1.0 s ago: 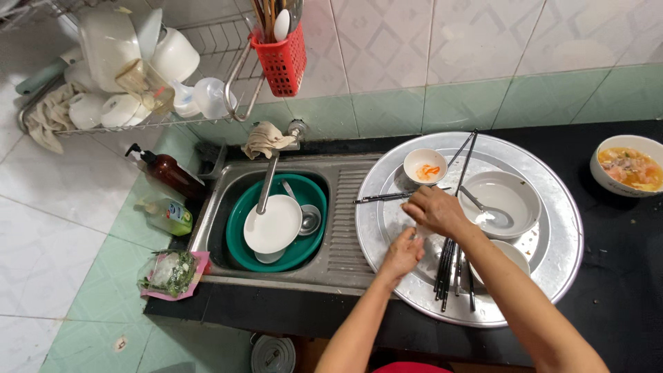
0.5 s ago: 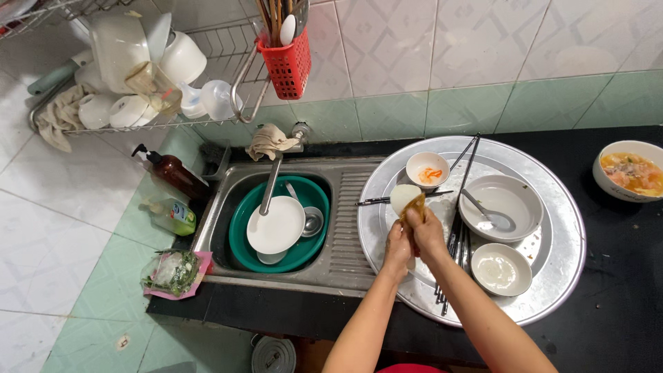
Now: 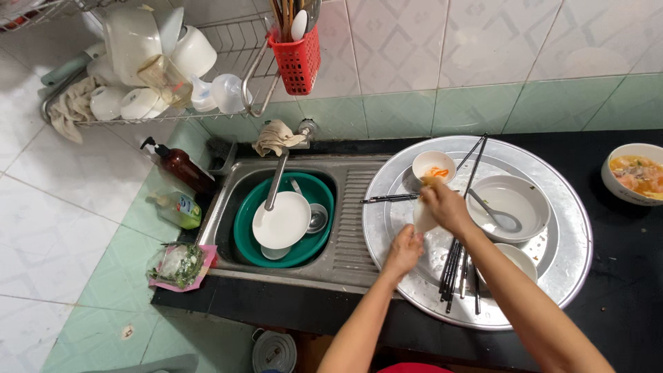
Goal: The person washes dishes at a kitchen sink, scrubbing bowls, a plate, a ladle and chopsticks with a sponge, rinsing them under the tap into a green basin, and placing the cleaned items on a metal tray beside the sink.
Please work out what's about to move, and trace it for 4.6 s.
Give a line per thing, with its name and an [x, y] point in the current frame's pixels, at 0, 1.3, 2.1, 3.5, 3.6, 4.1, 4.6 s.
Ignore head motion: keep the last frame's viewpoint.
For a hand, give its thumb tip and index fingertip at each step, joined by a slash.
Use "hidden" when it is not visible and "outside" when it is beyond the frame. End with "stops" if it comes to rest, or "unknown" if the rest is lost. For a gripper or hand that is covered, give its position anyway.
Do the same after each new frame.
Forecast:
yellow-brown sponge: [429, 182] [424, 220] [434, 208] [433, 224] [452, 224] [531, 255] [542, 233]
white plastic rice paddle: [423, 218] [404, 219] [449, 208] [312, 230] stops
left hand: [422, 235]/[421, 235] [407, 234]/[388, 205] [397, 226]/[401, 220] [353, 215]/[345, 202] [385, 215]/[381, 206] [489, 214]/[496, 210] [486, 204]/[486, 204]
right hand: [421, 184]/[422, 178] [427, 216]/[410, 204] [412, 227]/[395, 206] [439, 205]/[438, 197] [462, 206]/[459, 199] [534, 253]/[533, 235] [544, 230]/[561, 233]

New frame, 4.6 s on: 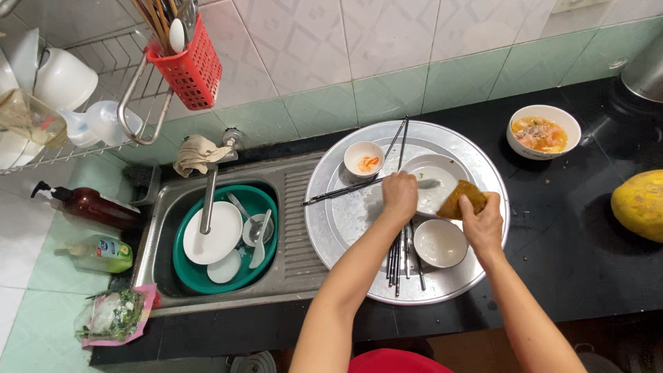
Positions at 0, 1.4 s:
yellow-brown sponge: [461, 200] [366, 208]
grey metal soup spoon: [425, 183] [357, 218]
left hand: [412, 182]/[413, 181] [346, 232]/[350, 231]
right hand: [462, 197]/[476, 196] [382, 202]/[368, 196]

